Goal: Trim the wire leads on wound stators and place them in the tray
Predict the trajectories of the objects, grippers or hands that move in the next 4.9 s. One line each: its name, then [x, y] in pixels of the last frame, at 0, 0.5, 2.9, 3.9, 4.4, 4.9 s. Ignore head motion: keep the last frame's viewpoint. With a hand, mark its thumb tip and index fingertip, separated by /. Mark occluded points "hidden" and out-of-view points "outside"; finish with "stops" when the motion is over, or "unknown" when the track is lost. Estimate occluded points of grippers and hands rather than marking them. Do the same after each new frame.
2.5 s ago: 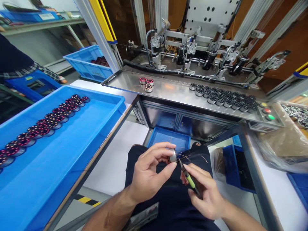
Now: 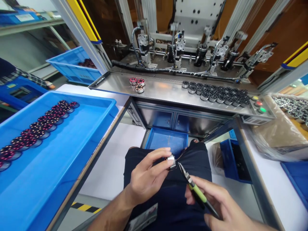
green-handled wire cutters: [196, 189] [194, 188] [170, 88] [162, 89] stops
copper-wound stator: [171, 162] [169, 163] [25, 154] hidden hidden hidden
copper-wound stator: [140, 89] [140, 89] [140, 89] [140, 89] [127, 90] [155, 132]
left hand: [165, 164]/[173, 164] [165, 166]/[167, 156] [35, 151]/[21, 150] [142, 96]/[134, 82] [132, 94]/[115, 80] [157, 137]/[136, 119]
right hand: [209, 217]/[197, 179] [203, 214]/[195, 177] [170, 93]/[174, 89] [161, 94]/[164, 92] unknown

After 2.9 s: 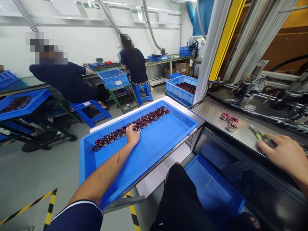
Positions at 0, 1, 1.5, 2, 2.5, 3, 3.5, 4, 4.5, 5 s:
green-handled wire cutters: [260, 136] [250, 134] [269, 140] stops
copper-wound stator: [231, 126] [231, 126] [220, 123] [271, 207] outside outside outside outside outside outside
left hand: [139, 129]/[136, 125] [221, 129]/[219, 114] [223, 129]/[214, 112] [265, 210]/[281, 190] outside outside outside outside outside outside
right hand: [258, 141]/[264, 138] [247, 137]/[250, 137] unknown

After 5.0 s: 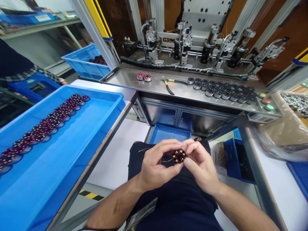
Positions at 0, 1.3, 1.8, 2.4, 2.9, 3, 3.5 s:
copper-wound stator: [179, 156] [178, 155] [179, 157] [182, 156] [184, 157] [185, 157] [185, 154]
left hand: [183, 162]/[181, 148] [183, 164]/[183, 146] [185, 169]/[186, 148] [189, 169]/[189, 150] [190, 171]/[191, 153] [193, 172]/[192, 149] [194, 169]/[185, 145]
right hand: [187, 158]/[189, 158] [188, 155]/[190, 161] [190, 159]/[190, 161] [191, 172]/[189, 155] [191, 167]/[189, 167] [194, 164]/[191, 165] [199, 156]/[194, 161]

